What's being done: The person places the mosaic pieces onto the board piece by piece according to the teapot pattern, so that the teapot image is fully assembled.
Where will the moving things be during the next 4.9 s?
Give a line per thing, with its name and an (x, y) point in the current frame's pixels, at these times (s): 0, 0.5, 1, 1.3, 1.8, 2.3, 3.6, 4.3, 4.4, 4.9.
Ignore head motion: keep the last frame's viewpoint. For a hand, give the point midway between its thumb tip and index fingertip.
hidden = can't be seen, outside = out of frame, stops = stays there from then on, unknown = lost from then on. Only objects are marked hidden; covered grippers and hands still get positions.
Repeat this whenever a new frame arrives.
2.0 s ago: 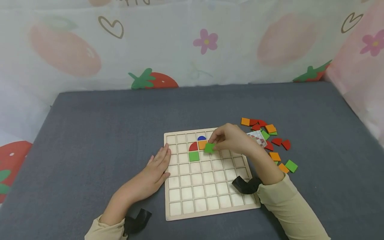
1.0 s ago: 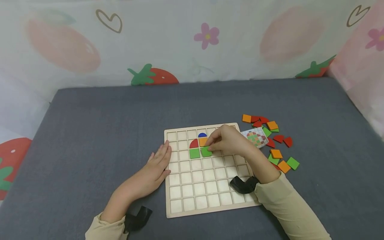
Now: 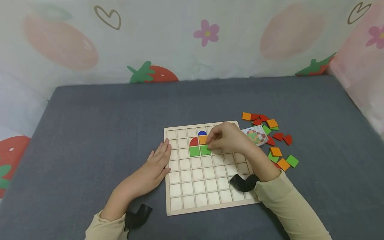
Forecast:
right hand: (205, 144) (231, 143) (252, 148) (262, 150) (281, 151) (283, 158) stops

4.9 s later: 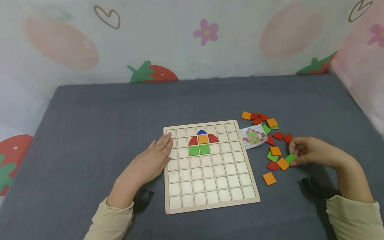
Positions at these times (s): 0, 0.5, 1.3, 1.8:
green square tile: (290, 159) (292, 155) (266, 142) hidden
right hand: (281, 157) (283, 151) (260, 139) unknown

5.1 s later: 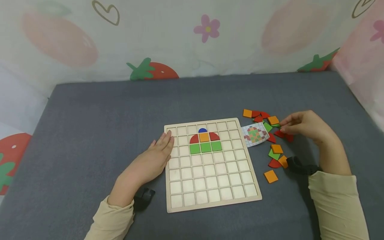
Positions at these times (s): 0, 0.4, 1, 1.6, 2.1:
red quarter-circle tile: (280, 134) (280, 134) (279, 134) (282, 126) hidden

